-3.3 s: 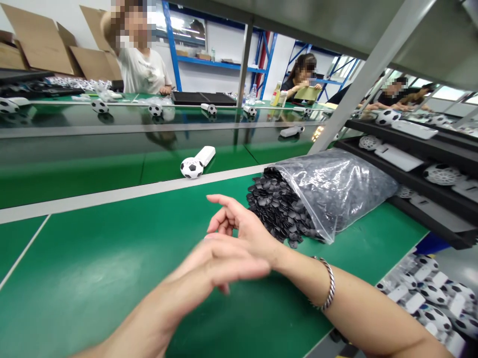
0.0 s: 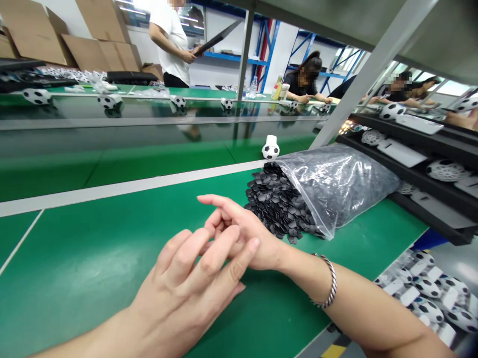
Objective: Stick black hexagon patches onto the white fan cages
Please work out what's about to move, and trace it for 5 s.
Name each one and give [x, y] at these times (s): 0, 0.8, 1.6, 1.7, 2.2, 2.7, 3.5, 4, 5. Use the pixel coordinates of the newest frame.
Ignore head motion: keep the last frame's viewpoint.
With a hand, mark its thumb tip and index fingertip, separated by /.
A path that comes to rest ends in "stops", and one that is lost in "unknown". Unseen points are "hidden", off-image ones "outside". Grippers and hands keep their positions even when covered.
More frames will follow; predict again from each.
left hand: [232, 272]/[254, 248] [232, 276]/[252, 236] [199, 216]/[201, 182] [194, 210]/[198, 181] [242, 277]/[253, 233] [241, 282]/[255, 239] [215, 219]/[216, 201] [206, 212]/[208, 198] [200, 204]/[187, 221]
right hand: [206, 248]/[199, 200] [204, 252]/[198, 201] [203, 251]/[202, 197] [202, 249]/[203, 195] [202, 245]/[203, 197] [203, 243]/[203, 197] [214, 217]/[217, 189] [215, 213]/[219, 189] [213, 211]/[216, 184]

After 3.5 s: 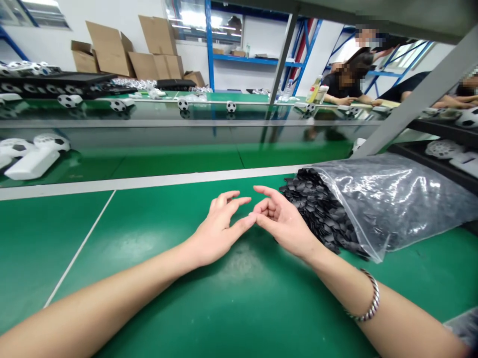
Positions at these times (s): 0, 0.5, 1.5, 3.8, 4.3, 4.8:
soccer-ball fan with blue centre and clear handle: hidden hidden hidden outside outside [430, 128]
left hand: [254, 218]/[252, 201] [244, 209]/[244, 197] [236, 202]/[223, 215] unknown
right hand: [253, 215]/[255, 190] [253, 212]/[256, 189] [253, 210]/[256, 185] [297, 175]/[319, 141] unknown

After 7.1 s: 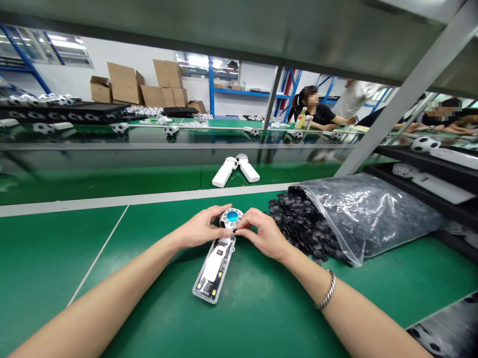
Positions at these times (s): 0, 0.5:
right hand: [238, 230]/[239, 232] [236, 230]/[235, 204]

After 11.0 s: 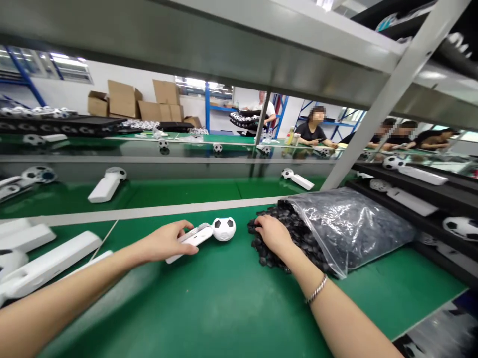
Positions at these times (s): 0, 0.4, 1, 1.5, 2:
white soccer-ball handheld fan: [203, 236] [205, 245] [200, 237] [201, 243] [202, 245]
left hand: [198, 247]/[196, 232] [200, 245]/[199, 247] [216, 248]/[214, 227] [230, 252]/[225, 221] [228, 252]/[226, 224]
right hand: [258, 227]/[257, 225] [263, 231]/[265, 229] [261, 230]/[260, 228] [234, 244]/[225, 247] [225, 249]/[227, 229]

